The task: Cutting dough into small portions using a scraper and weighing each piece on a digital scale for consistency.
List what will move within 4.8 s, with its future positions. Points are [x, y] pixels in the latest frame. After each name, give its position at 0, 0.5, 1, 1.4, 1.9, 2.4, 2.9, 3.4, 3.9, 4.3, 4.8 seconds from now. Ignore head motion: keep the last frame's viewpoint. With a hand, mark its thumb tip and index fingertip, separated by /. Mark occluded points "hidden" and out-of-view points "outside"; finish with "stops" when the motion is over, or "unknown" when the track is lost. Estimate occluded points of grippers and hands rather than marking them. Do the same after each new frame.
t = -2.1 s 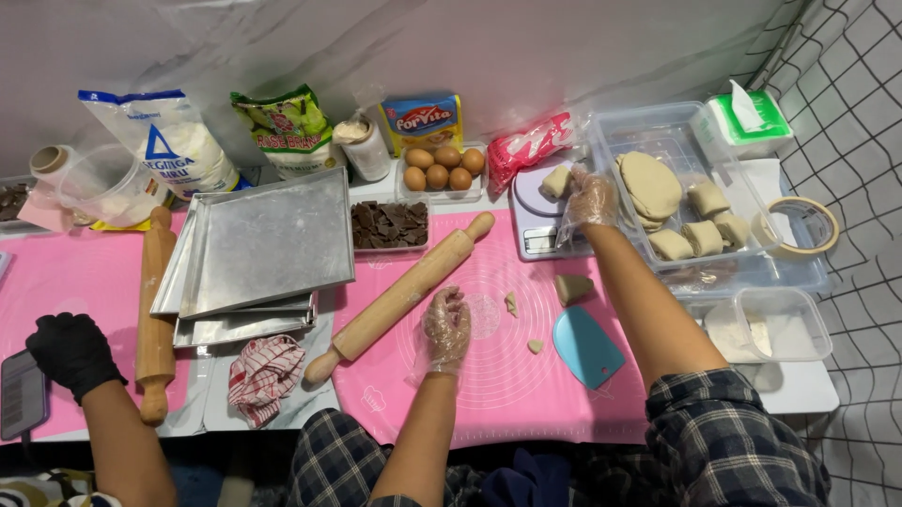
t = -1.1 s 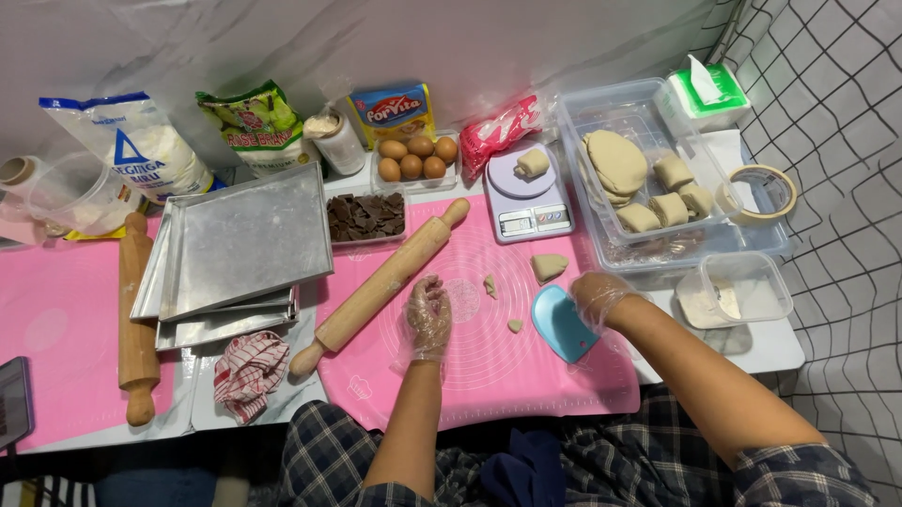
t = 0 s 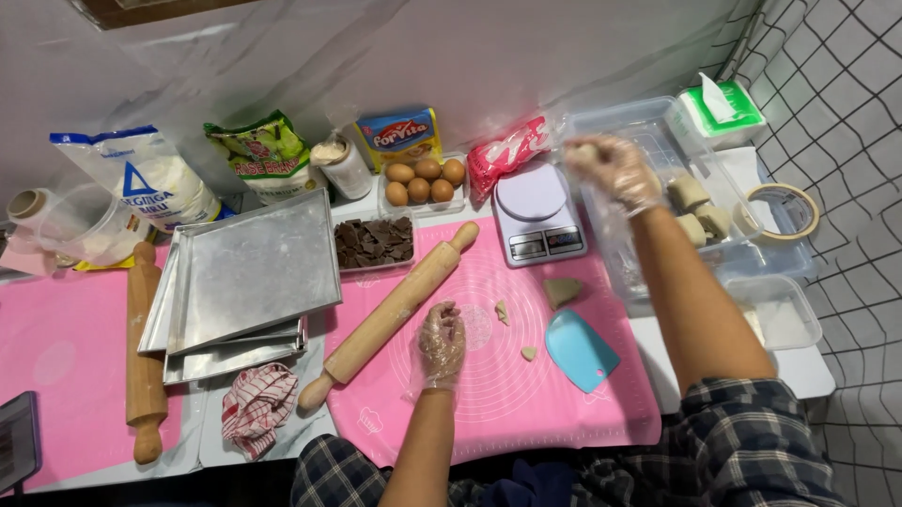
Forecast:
rolled dough portion: [581, 155] [666, 158] [682, 162] stops
wedge-cut dough piece: [561, 292] [561, 292] [561, 292] [561, 292] [561, 292] [539, 189] stops
right hand: [568, 153]/[572, 136] [658, 158]/[671, 152] [627, 213]/[629, 178] [602, 215]/[601, 191] [553, 307]/[552, 300] [540, 187]/[551, 177] [539, 239]/[534, 234] [512, 340]/[515, 333] [501, 313]/[488, 303] [479, 316]/[480, 319] [532, 190]/[536, 181]

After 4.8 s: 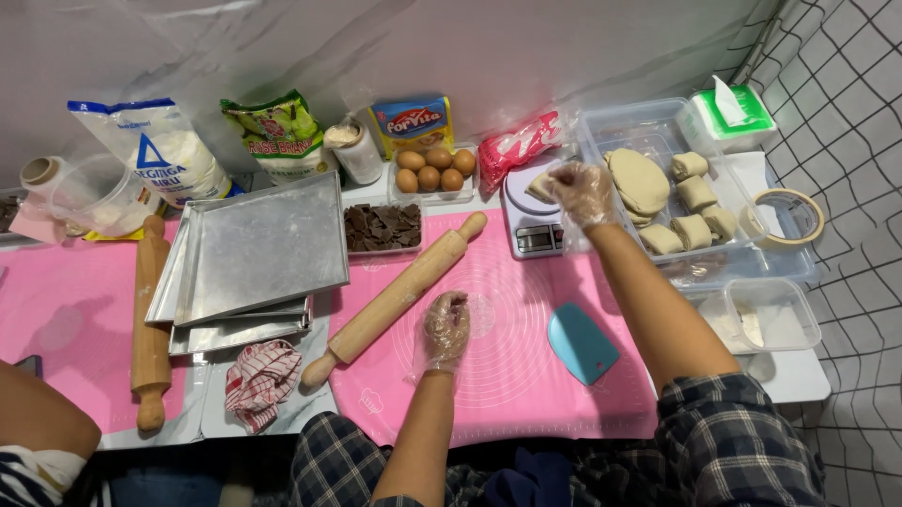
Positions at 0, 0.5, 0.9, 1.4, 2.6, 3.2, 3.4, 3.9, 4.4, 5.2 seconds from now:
wedge-cut dough piece: [541, 189] [541, 189] [541, 189] [541, 189] [538, 184] [523, 316] [522, 323] [532, 335] [530, 327] [518, 334]
left hand: [463, 310]/[466, 299] [465, 307]/[468, 296] [465, 310]/[467, 298] [467, 311]/[470, 300] [469, 309]/[473, 298] [533, 330]/[517, 297] [533, 339]/[518, 309] [525, 327]/[516, 315] [531, 346]/[525, 311] [535, 339]/[532, 331]
right hand: [541, 187]/[545, 178] [547, 176]/[546, 177] [565, 160]/[567, 170] [602, 324]/[588, 305] [538, 202]/[525, 182] [527, 331]/[531, 321] [532, 333]/[523, 315] [544, 314]/[536, 300] [540, 327]/[538, 317] [519, 342]/[520, 329]

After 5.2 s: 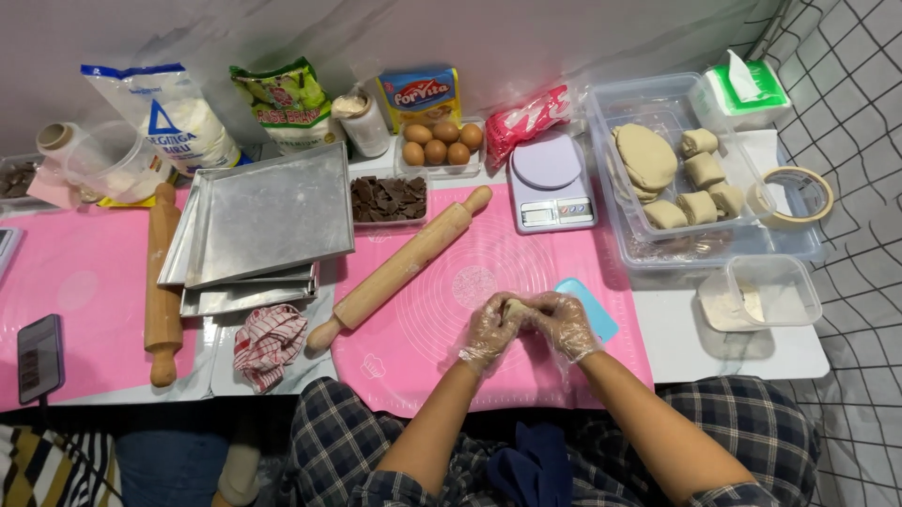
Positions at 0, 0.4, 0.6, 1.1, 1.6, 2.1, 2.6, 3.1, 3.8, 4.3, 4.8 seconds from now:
wedge-cut dough piece: [516, 307] [512, 311] [513, 314] [498, 311] [475, 309] [488, 313] [487, 311] [488, 312] [489, 311] [494, 321] [496, 309]
blue plastic dough scraper: [588, 310] [588, 310] [588, 310] [588, 310] [588, 310] [581, 314] [579, 275] [721, 153] [634, 155] [645, 173] [645, 173]
left hand: [532, 312]/[529, 304] [504, 306]/[508, 300] [502, 303]/[509, 299] [507, 306]/[503, 302] [507, 306]/[487, 298] [517, 308]/[499, 298] [519, 313]/[487, 283] [525, 315]/[501, 298] [524, 311]/[505, 306] [501, 306]/[500, 306] [496, 301]/[498, 292]
right hand: [517, 315]/[519, 303] [516, 330]/[526, 298] [510, 332]/[517, 310] [515, 316]/[519, 308] [493, 326]/[490, 314] [566, 343]/[597, 304] [590, 292]/[578, 279] [718, 174]/[738, 154] [624, 178]/[635, 163] [563, 261]/[560, 217] [516, 311]/[521, 279]

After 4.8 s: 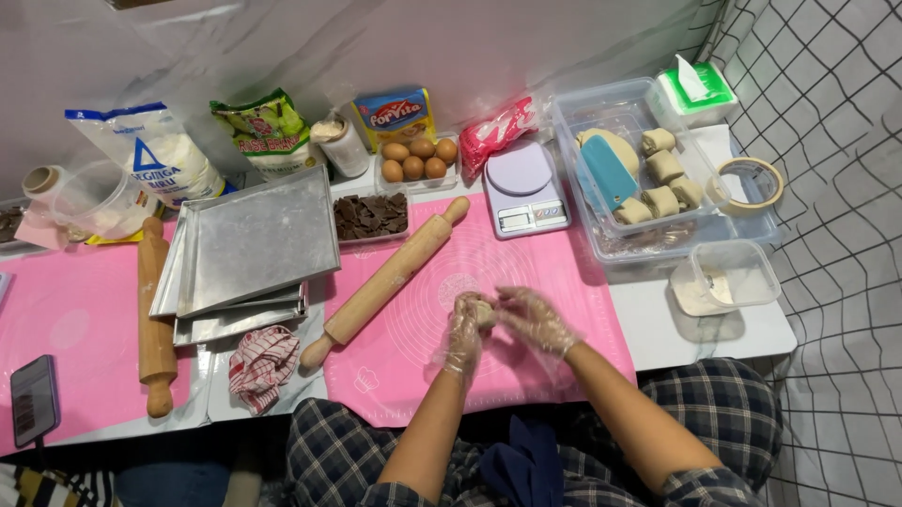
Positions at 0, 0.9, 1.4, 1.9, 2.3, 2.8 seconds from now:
wedge-cut dough piece: [481, 311] [509, 308] [512, 311] [499, 308] stops
left hand: [479, 304]/[481, 295] [489, 326]/[489, 300] [493, 332]/[506, 302] [507, 324]/[496, 296] stops
right hand: [497, 311]/[500, 280] [517, 305]/[524, 287] [513, 331]/[505, 299] [507, 327]/[506, 305] [511, 327]/[510, 295] [506, 314]/[509, 294]

